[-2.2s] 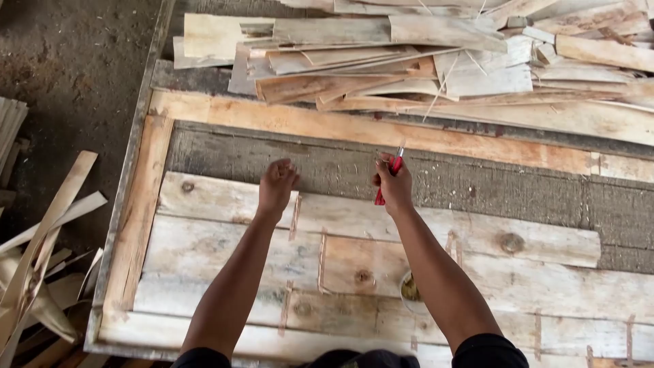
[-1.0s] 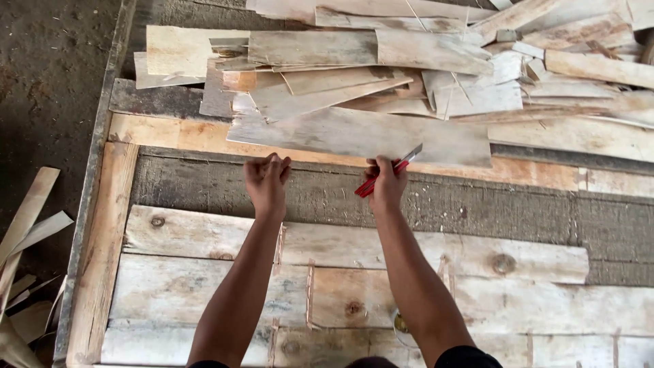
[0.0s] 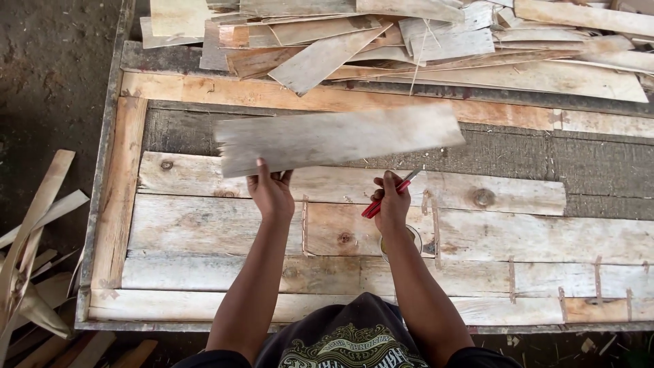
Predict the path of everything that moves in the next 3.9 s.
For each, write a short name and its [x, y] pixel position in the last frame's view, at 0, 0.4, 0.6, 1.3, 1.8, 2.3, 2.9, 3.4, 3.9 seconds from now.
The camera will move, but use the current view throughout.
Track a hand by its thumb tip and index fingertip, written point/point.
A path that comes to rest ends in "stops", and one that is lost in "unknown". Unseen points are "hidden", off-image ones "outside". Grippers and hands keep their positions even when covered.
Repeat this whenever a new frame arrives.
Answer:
red utility knife: [390, 193] [370, 182] [363, 179] [395, 182] [411, 184] [476, 199] [478, 168] [484, 160] [471, 156]
pale wood veneer strip: [339, 138] [309, 134] [331, 153] [396, 164] [406, 143] [408, 132] [405, 133] [406, 140] [395, 141]
left hand: [261, 161]/[258, 159] [269, 172]/[266, 163] [303, 181]/[311, 171] [434, 217]/[437, 196] [428, 183]/[424, 163] [451, 161]/[457, 136] [466, 160]/[468, 135] [465, 162]/[470, 133] [456, 158]/[459, 136]
right hand: [386, 174]/[387, 175] [352, 173]/[372, 152] [341, 170]/[357, 153] [408, 176]/[398, 190] [423, 150]/[409, 163] [480, 174]/[472, 180] [477, 162]/[475, 164] [481, 159]/[485, 160] [469, 155]/[468, 154]

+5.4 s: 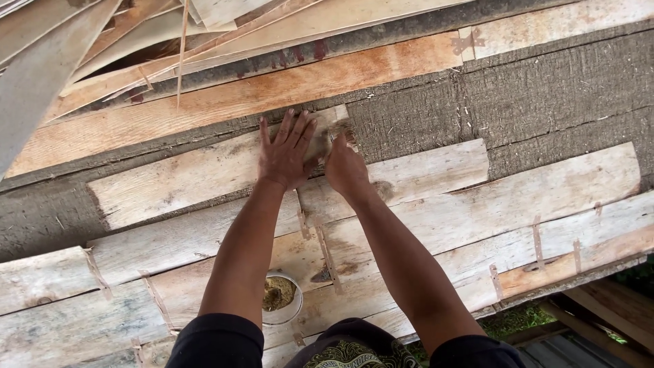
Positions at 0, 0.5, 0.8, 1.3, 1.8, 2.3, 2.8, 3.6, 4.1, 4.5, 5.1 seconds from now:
red utility knife: hidden hidden [342, 169] [327, 126] [325, 125] [325, 127] [325, 124] [329, 135] [335, 153] [341, 168] [339, 146]
right hand: [327, 158]/[339, 141] [337, 183]/[343, 181] [338, 181]/[342, 183] [326, 137]/[331, 136] [325, 138]/[330, 133] [325, 139]/[329, 131] [325, 138]/[331, 129] [329, 151]/[336, 136] [331, 170]/[336, 168] [337, 185]/[343, 183] [336, 157]/[339, 160]

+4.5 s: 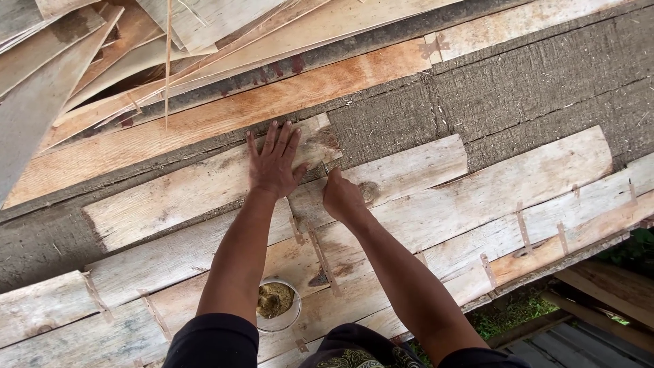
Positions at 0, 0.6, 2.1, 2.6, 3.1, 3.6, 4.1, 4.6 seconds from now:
red utility knife: [328, 172] [324, 151] [310, 133] [308, 134] [320, 153] [324, 162] [327, 171] [330, 180]
right hand: [326, 188]/[331, 186] [321, 161]/[326, 164] [309, 144]/[316, 137] [309, 149]/[315, 141] [319, 166]/[326, 165] [324, 177]/[331, 175] [326, 187]/[331, 185] [330, 194]/[335, 194]

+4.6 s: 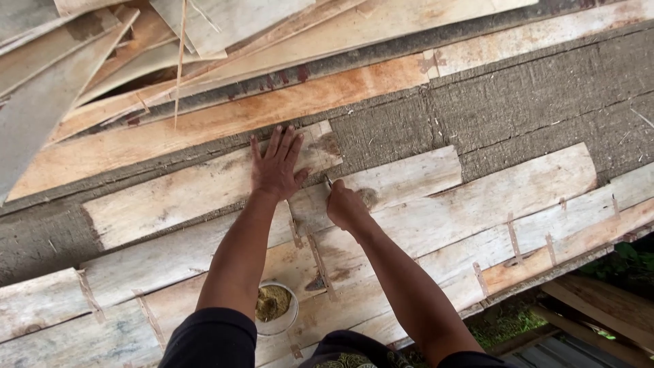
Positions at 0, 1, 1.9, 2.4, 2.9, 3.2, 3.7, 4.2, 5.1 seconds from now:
red utility knife: [330, 185] [313, 139] [320, 159] [346, 209] [337, 156] [342, 144] [352, 92] [328, 163] [388, 219]
pale wood veneer strip: [213, 187] [214, 184] [215, 183] [216, 184] [203, 188] [204, 188] [203, 189] [207, 189] [251, 216]
small ragged veneer piece: hidden hidden hidden [326, 143] [317, 138] [323, 138] [320, 20] stops
left hand: [309, 167]/[302, 135] [306, 169]/[301, 136] [306, 166]/[301, 134] [307, 167]/[300, 134] [302, 176]/[297, 138] [300, 176]/[296, 138] [306, 184]/[299, 141] [243, 207]/[218, 183] [171, 241]/[115, 255]
right hand: [330, 198]/[334, 198] [312, 148]/[318, 144] [322, 175]/[329, 164] [334, 192]/[335, 194] [325, 145]/[333, 146] [332, 142]/[334, 140] [337, 74]/[346, 74] [312, 159]/[321, 152] [374, 205]/[383, 199]

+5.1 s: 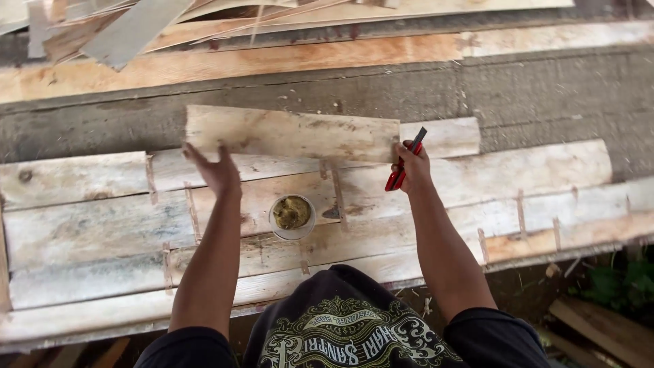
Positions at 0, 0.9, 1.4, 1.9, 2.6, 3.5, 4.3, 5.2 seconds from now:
red utility knife: [406, 160] [416, 239] [465, 219] [546, 189] [557, 152] [563, 154] [571, 119] [545, 112]
pale wood veneer strip: [292, 134] [391, 197] [442, 186] [542, 165] [561, 117] [567, 117] [581, 113] [571, 116]
left hand: [224, 145]/[182, 142] [293, 196]/[281, 188] [340, 193]/[337, 194] [442, 178]/[439, 176] [464, 138]/[462, 136] [480, 140]/[477, 140] [489, 148]/[483, 122] [483, 150]/[480, 121]
right hand: [396, 144]/[405, 143] [423, 220]/[427, 226] [472, 200]/[477, 207] [549, 170]/[557, 175] [557, 136]/[567, 138] [559, 138]/[567, 139] [564, 125]/[571, 109] [535, 124]/[542, 105]

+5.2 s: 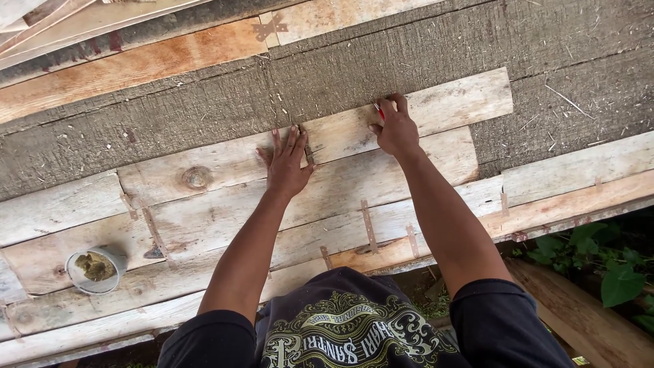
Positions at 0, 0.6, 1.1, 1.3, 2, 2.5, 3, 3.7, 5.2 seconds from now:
red utility knife: [381, 111] [382, 112] [381, 112] [380, 113] [379, 114] [377, 120] [384, 118] [310, 161] [305, 164]
left hand: [313, 167]/[305, 133] [314, 168]/[302, 132] [311, 168]/[305, 135] [307, 166]/[305, 135] [303, 164]/[296, 135] [305, 166]/[297, 136] [303, 167]/[300, 138] stops
right hand: [370, 128]/[377, 103] [369, 129]/[378, 104] [369, 129]/[378, 103] [370, 129]/[377, 104] [370, 130]/[376, 106] [373, 130]/[377, 105] [374, 130]/[383, 106] [305, 167]/[311, 170] [299, 166]/[303, 156]

